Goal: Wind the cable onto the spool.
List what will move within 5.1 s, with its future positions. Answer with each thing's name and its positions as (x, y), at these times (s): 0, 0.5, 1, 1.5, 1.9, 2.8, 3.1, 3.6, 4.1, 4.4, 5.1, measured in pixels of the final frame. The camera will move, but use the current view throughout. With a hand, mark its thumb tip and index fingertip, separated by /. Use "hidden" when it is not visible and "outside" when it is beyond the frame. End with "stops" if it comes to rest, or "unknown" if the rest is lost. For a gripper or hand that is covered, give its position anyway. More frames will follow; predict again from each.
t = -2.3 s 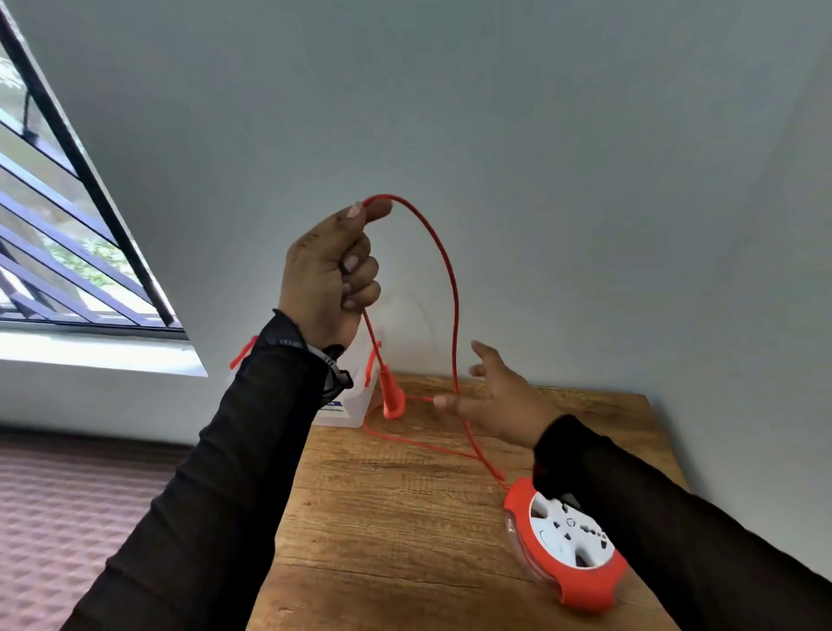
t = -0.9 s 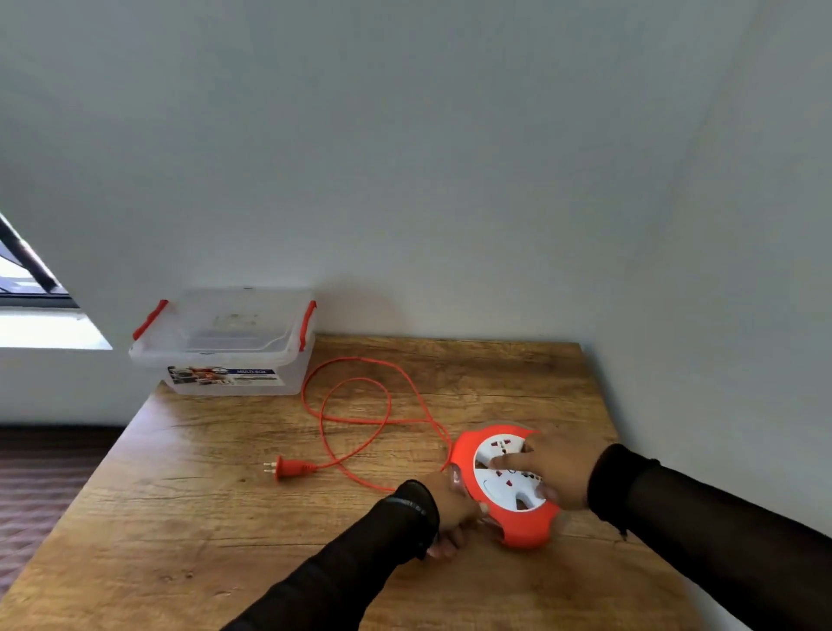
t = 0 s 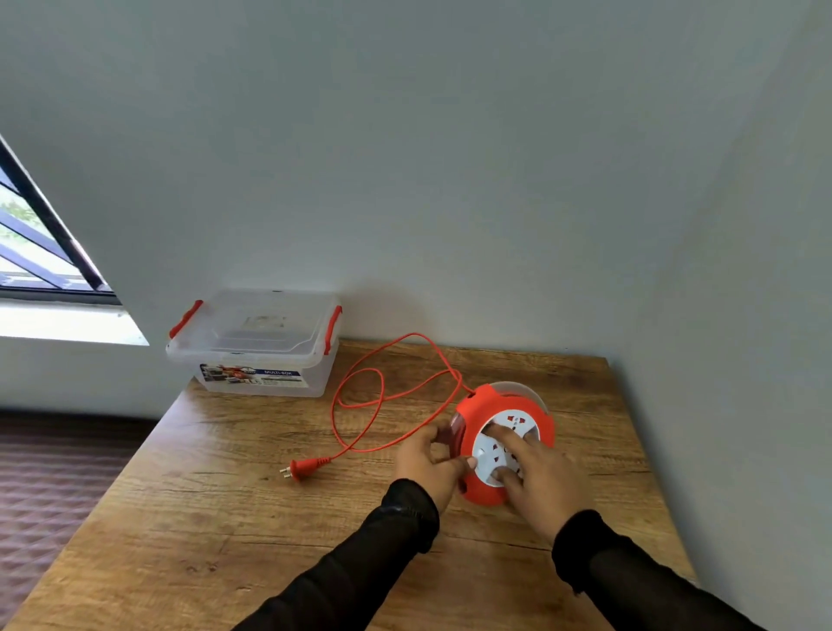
orange and white cable spool: (502, 444) (499, 443) (496, 442) (470, 461) (470, 466) (483, 438) (491, 433) (488, 434) (470, 453) (472, 454) (480, 456)
orange cable with plug: (383, 398) (382, 405) (378, 423) (360, 403) (366, 393) (371, 426) (370, 433) (371, 428) (357, 377) (358, 376) (371, 411)
left hand: (474, 463)/(458, 430) (475, 461)/(456, 429) (484, 467)/(456, 429) (453, 443)/(455, 419) (454, 442)/(456, 426) (464, 446)/(454, 428) (486, 455)/(463, 434) (477, 454)/(469, 443) (456, 431)/(458, 402) (456, 436)/(457, 403) (459, 439)/(459, 420)
right hand: (492, 463)/(483, 418) (483, 456)/(496, 413) (505, 430)/(504, 429) (503, 471)/(478, 432) (495, 489)/(447, 468) (476, 455)/(474, 401) (478, 425)/(501, 404) (505, 430)/(507, 392) (502, 469)/(444, 462) (493, 472)/(443, 457) (500, 486)/(455, 457)

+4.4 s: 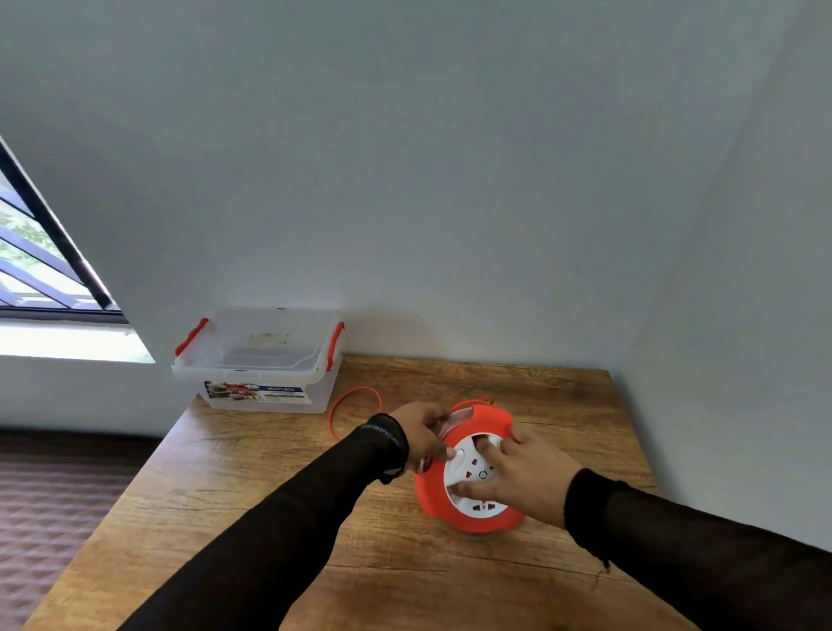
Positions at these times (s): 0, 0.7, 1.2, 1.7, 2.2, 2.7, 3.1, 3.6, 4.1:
orange and white cable spool: (472, 468) (481, 472) (480, 491) (471, 490) (478, 467) (513, 498) (512, 471) (499, 465) (502, 451)
orange cable with plug: (359, 392) (372, 426) (375, 445) (380, 440) (384, 436) (371, 370) (364, 399) (357, 407) (358, 407)
left hand: (458, 450)/(458, 417) (460, 454)/(460, 434) (468, 433)/(461, 448) (438, 442)/(429, 481) (442, 451)/(446, 474) (382, 363)/(394, 365) (486, 460)/(476, 489) (475, 467)/(458, 464) (480, 458)/(467, 443)
right hand: (496, 487)/(444, 472) (503, 501)/(456, 472) (514, 533)/(466, 495) (467, 511)/(451, 452) (461, 472)/(475, 430) (517, 506)/(495, 452) (513, 487)/(496, 432) (486, 479)/(491, 425) (516, 441)/(509, 452)

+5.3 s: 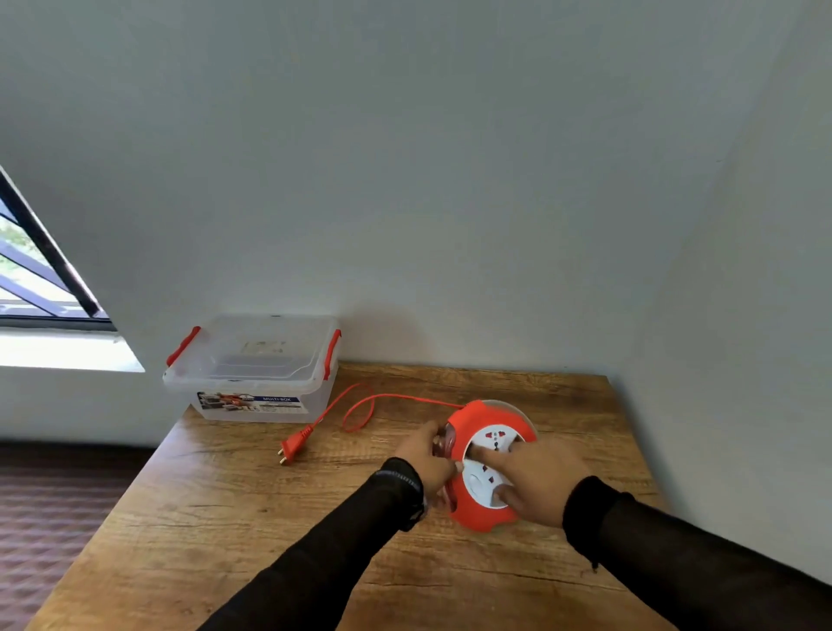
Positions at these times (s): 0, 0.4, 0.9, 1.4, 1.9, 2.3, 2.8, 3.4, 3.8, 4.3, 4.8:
orange and white cable spool: (490, 466) (494, 464) (480, 471) (474, 472) (475, 470) (488, 456) (488, 453) (473, 482) (474, 485) (475, 486) (495, 490)
orange cable with plug: (364, 401) (359, 438) (354, 432) (334, 426) (335, 432) (382, 424) (418, 422) (437, 422) (450, 422) (447, 424) (452, 415)
left hand: (459, 463)/(456, 433) (467, 478)/(457, 445) (455, 482)/(444, 452) (452, 453)/(456, 424) (453, 444)/(451, 432) (460, 450)/(454, 429) (459, 465)/(445, 428) (445, 452)/(449, 423) (447, 453)/(447, 428) (445, 456)/(445, 432) (454, 475)/(452, 459)
right hand: (493, 480)/(462, 440) (474, 465)/(498, 428) (495, 482)/(483, 472) (542, 501)/(478, 493) (500, 486)/(451, 468) (481, 475)/(475, 422) (479, 439)/(505, 434) (522, 494)/(462, 491) (507, 511)/(449, 494) (503, 520)/(450, 491) (506, 507)/(464, 475)

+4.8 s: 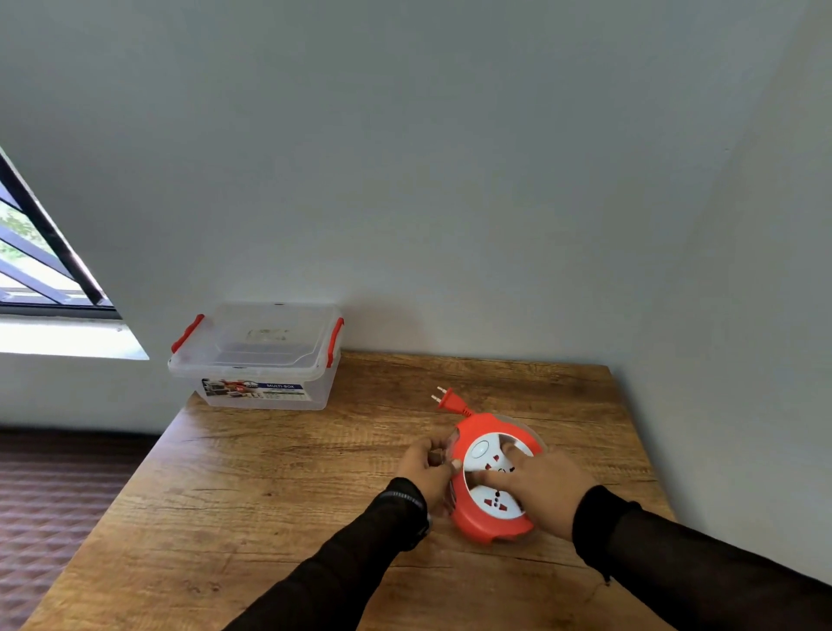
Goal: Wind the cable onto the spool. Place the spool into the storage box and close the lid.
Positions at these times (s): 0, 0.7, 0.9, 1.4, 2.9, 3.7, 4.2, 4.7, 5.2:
orange and white cable spool: (495, 476) (513, 469) (527, 462) (527, 462) (527, 462) (527, 462) (527, 462) (530, 450) (525, 400)
orange cable with plug: (454, 403) (474, 411) (474, 410) (474, 407) (474, 407) (474, 407) (474, 407) (474, 407) (450, 378)
clear storage box with red latches: (261, 375) (261, 375) (261, 375) (264, 388) (306, 492) (289, 464) stops
clear plastic lid: (257, 338) (257, 338) (257, 338) (258, 362) (300, 473) (365, 533) outside outside outside
left hand: (456, 462)/(454, 446) (462, 428)/(463, 422) (355, 359)/(356, 349) (258, 381)/(258, 353) (183, 438)/(177, 445) (272, 366)/(268, 370) (532, 515)/(526, 473) (506, 455)/(471, 434) (506, 447)/(489, 430)
right hand: (507, 493)/(466, 462) (510, 452)/(488, 452) (419, 410)/(399, 394) (276, 382)/(296, 359) (339, 407)/(349, 413) (431, 514)/(416, 486) outside (572, 486)/(586, 453) (555, 392)/(565, 353)

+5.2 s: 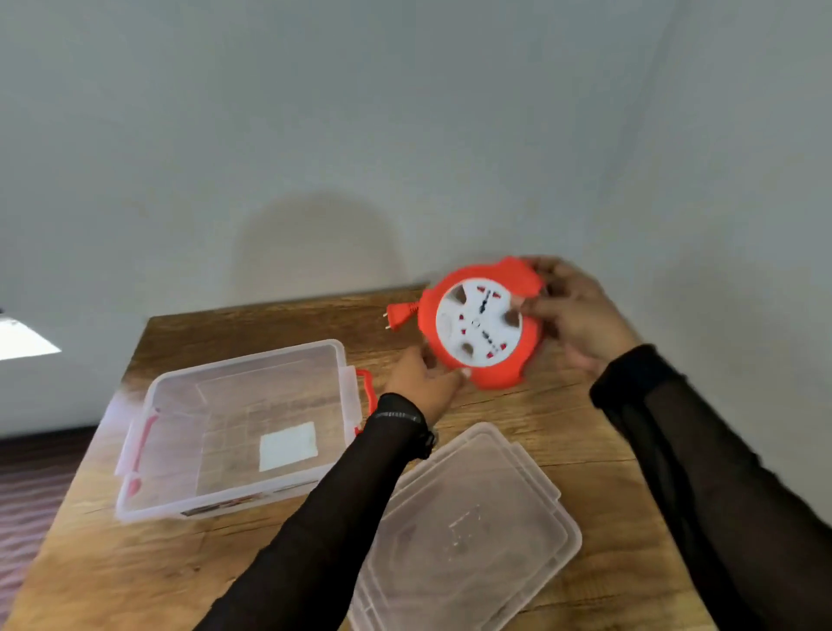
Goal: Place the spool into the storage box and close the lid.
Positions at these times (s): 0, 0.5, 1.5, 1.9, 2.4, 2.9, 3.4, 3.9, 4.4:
orange and white cable spool: (480, 323) (224, 398) (266, 428) (277, 414) stops
orange cable with plug: (400, 314) (182, 471) (211, 458) (220, 455) (220, 455) hidden hidden hidden hidden
clear storage box with red latches: (241, 431) (243, 460) (233, 434) (215, 433) (215, 433) (215, 433) (215, 433) (215, 433) (222, 427)
clear plastic lid: (464, 533) (464, 533) (464, 533) (464, 533) (461, 542) (388, 325) (292, 404) (298, 398) (298, 395)
left hand: (466, 373)/(448, 359) (125, 404)/(150, 405) (188, 408)/(191, 389) (269, 452)/(283, 434) outside (206, 324)/(220, 324) (163, 378)/(165, 385) (184, 376)/(181, 375) (182, 369)/(179, 384)
right hand: (509, 310)/(515, 267) (214, 357)/(194, 314) (276, 383)/(279, 358) (419, 372)/(415, 339) (548, 495)/(556, 472) (516, 206)/(521, 269) (343, 370)/(358, 383) (353, 354)/(361, 364) (348, 357)/(357, 380)

